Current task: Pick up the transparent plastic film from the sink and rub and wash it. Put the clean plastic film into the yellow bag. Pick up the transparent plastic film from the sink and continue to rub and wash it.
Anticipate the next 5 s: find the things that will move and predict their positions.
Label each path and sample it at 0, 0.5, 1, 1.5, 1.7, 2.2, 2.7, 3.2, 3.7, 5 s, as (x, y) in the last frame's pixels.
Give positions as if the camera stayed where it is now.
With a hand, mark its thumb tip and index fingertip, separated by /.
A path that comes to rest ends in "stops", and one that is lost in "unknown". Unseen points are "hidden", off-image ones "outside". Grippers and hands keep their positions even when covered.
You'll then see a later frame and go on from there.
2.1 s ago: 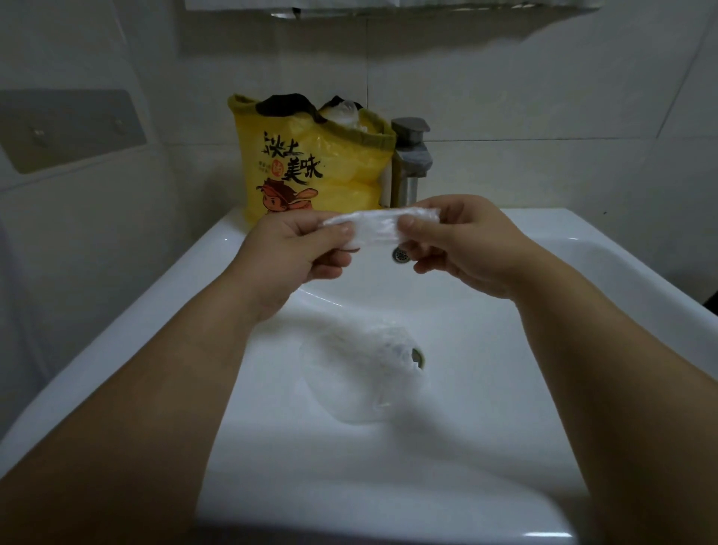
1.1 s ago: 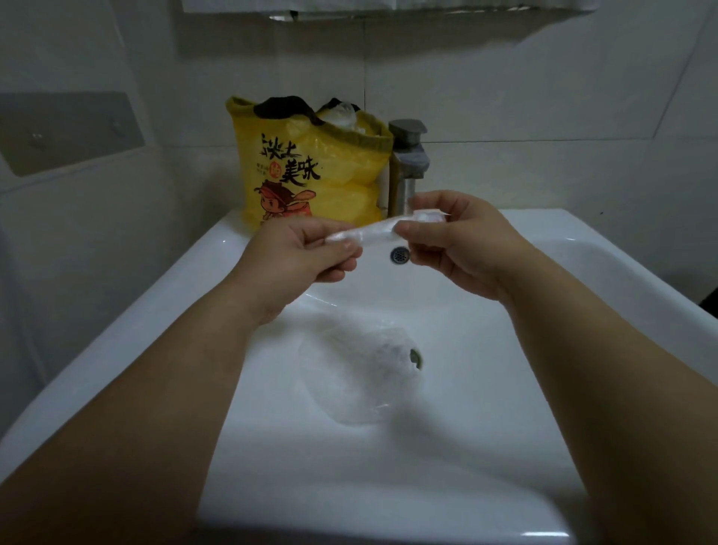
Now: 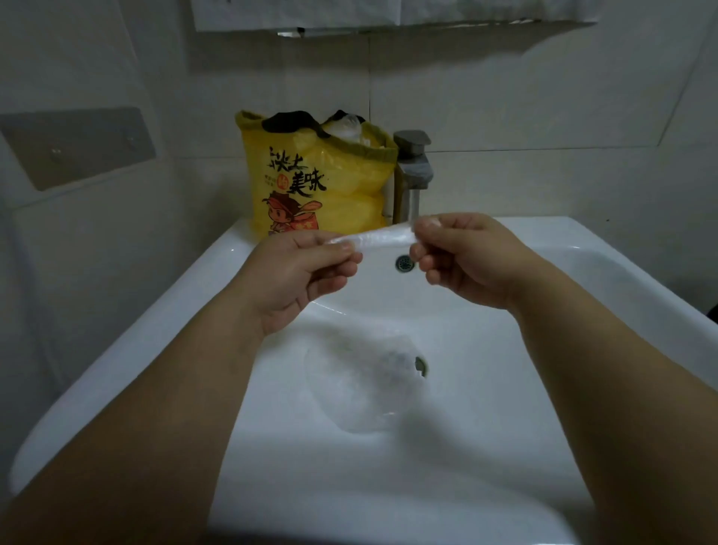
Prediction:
transparent plastic film: (378, 238) (355, 130) (350, 131) (335, 133) hidden hidden hidden hidden hidden hidden
transparent plastic film: (368, 381) (368, 381) (368, 381) (368, 381) (368, 381) (368, 381) (351, 312) (349, 278) (375, 316) (388, 306)
left hand: (351, 245)/(359, 246) (312, 125)/(310, 125) (308, 115)/(320, 116) (303, 104)/(311, 98) (308, 109)/(293, 89) (353, 310)/(350, 298) (352, 252)/(306, 275) (302, 235)/(310, 223) (381, 283)/(375, 264) (359, 277)/(364, 250)
right hand: (408, 225)/(401, 236) (388, 114)/(381, 130) (358, 103)/(362, 111) (344, 120)/(354, 138) (356, 81)/(365, 115) (366, 372)/(372, 322) (349, 281)/(345, 265) (400, 291)/(399, 276) (404, 264)/(389, 243) (417, 257)/(399, 244)

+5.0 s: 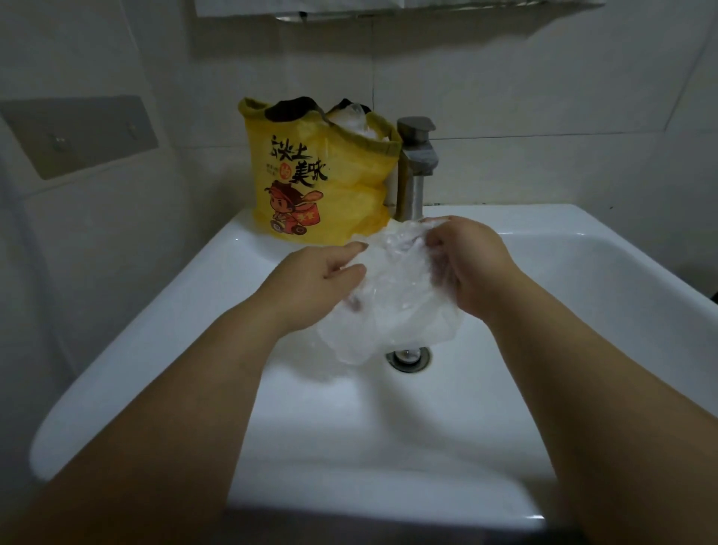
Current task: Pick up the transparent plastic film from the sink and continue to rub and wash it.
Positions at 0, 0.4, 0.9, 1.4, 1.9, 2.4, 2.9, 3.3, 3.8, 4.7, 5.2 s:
transparent plastic film: (393, 294) (377, 292) (380, 272) (384, 266) (370, 258) (380, 324) (365, 259) (372, 250) (367, 250) (352, 234) (316, 224)
left hand: (365, 265)/(369, 238) (379, 265)/(396, 246) (354, 244)/(356, 247) (343, 233)/(354, 225) (334, 209)/(330, 212) (404, 281)/(403, 292) (302, 198)/(316, 208) (324, 228)/(323, 202) (315, 231)/(318, 214) (297, 208)/(307, 198) (343, 213)/(350, 218)
right hand: (423, 244)/(405, 231) (382, 259)/(367, 227) (410, 223)/(408, 232) (402, 221)/(390, 231) (444, 187)/(424, 209) (398, 207)/(375, 241) (449, 199)/(421, 217) (436, 209)/(441, 207) (426, 220)/(429, 225) (388, 280)/(392, 281) (339, 283)/(344, 297)

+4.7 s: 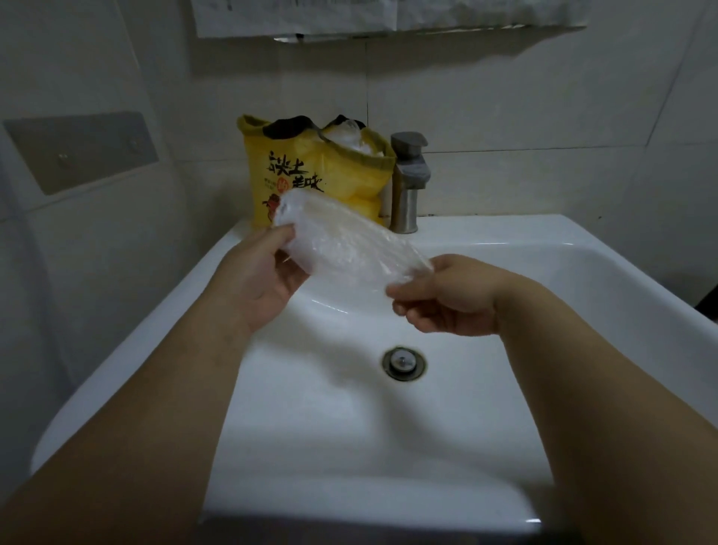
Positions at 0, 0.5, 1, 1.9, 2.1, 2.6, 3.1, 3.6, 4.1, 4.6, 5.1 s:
transparent plastic film: (348, 245) (311, 235) (321, 268) (364, 280) (362, 288) (355, 237) (358, 250) (367, 257) (363, 263) (361, 261) (353, 242)
left hand: (295, 222)/(304, 211) (339, 226)/(346, 231) (293, 233)/(293, 234) (351, 285)/(372, 270) (382, 276)/(384, 267) (333, 236)/(338, 228) (347, 253)/(354, 241) (332, 260)/(346, 247) (357, 270)/(348, 264) (344, 268)/(348, 243) (333, 241)/(332, 239)
right hand: (383, 291)/(386, 292) (336, 294)/(340, 308) (384, 277)/(373, 218) (349, 256)/(378, 255) (353, 265)/(389, 250) (368, 249)/(360, 241) (376, 262)/(370, 252) (401, 268)/(386, 255) (374, 268)/(385, 257) (382, 268)/(381, 228) (383, 244)/(377, 262)

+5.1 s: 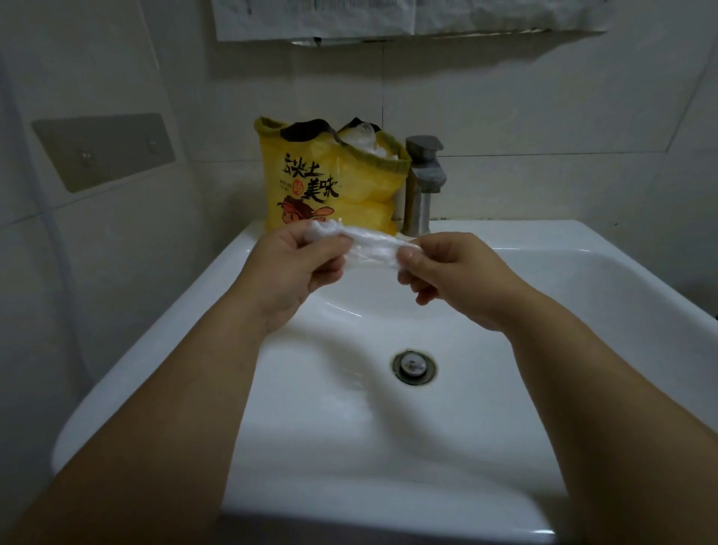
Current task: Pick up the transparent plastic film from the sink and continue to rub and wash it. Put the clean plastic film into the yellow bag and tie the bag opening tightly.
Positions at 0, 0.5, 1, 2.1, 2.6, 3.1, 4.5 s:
transparent plastic film: (368, 245) (337, 246) (371, 264) (374, 257) (324, 251) (358, 260) (350, 140)
left hand: (347, 243)/(347, 241) (357, 223)/(392, 240) (353, 257)/(358, 259) (354, 254)/(358, 229) (391, 233)/(420, 260) (343, 230)/(343, 241) (338, 153)/(328, 107)
right hand: (398, 248)/(391, 265) (369, 264)/(369, 285) (404, 260)/(400, 268) (404, 261)/(397, 244) (365, 262)/(352, 268) (391, 266)/(387, 275) (365, 132)/(357, 135)

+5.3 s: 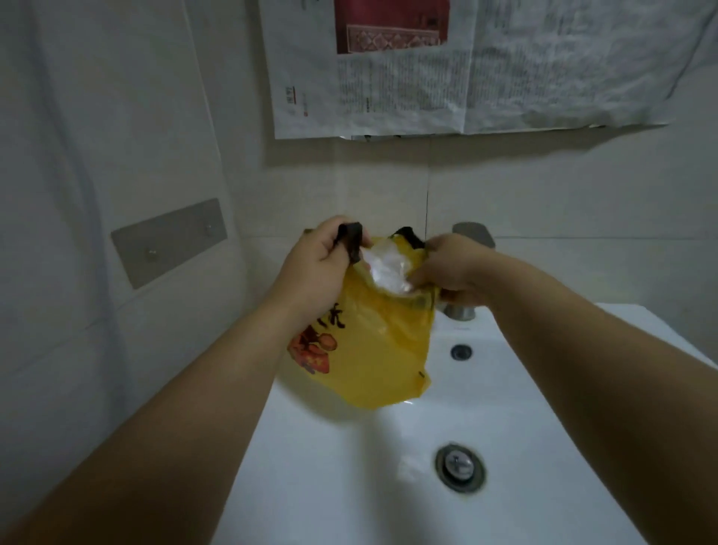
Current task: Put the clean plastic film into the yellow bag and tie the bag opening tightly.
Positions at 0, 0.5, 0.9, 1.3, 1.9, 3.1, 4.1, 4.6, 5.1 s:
yellow bag with black handles: (365, 331) (450, 536) (450, 528) (471, 519) (483, 542) (485, 539) outside outside outside
left hand: (346, 233)/(372, 240) (467, 406)/(473, 433) (456, 438)/(460, 463) (438, 385)/(439, 373) (460, 419)/(485, 386) (476, 418)/(462, 409) (533, 436)/(534, 432) (489, 421)/(493, 453) (500, 438)/(505, 468)
right hand: (403, 285)/(407, 267) (483, 420)/(476, 432) (454, 450)/(455, 431) (476, 397)/(458, 380) (450, 411)/(461, 404) (501, 369)/(485, 394) (507, 399)/(508, 372) (491, 393)/(489, 407) (520, 366)/(515, 379)

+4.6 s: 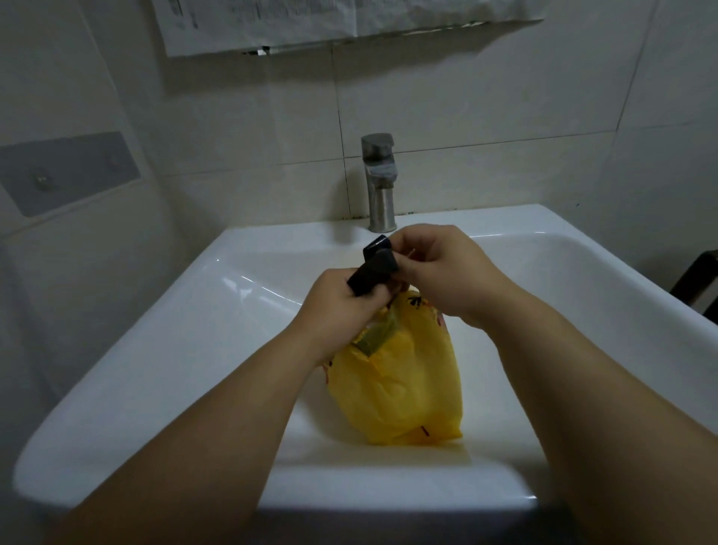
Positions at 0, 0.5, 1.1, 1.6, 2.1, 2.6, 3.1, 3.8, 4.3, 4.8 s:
yellow bag with black handles: (396, 371) (396, 368) (394, 372) (379, 372) (369, 374) (365, 371) (365, 370) (378, 372) (381, 371) (392, 370)
left hand: (385, 285)/(381, 301) (396, 299)/(392, 313) (405, 275)/(402, 290) (368, 252)/(366, 266) (345, 240)/(348, 256) (348, 234)/(356, 248) (361, 231)/(363, 251) (352, 302)/(384, 282) (359, 243)/(380, 275) (361, 292)/(374, 285)
right hand: (376, 251)/(370, 258) (393, 220)/(386, 228) (380, 235)/(377, 246) (345, 277)/(368, 299) (358, 300)/(380, 320) (346, 270)/(342, 298) (350, 271)/(355, 256) (359, 269)/(362, 295) (360, 288)/(353, 299) (373, 277)/(371, 297)

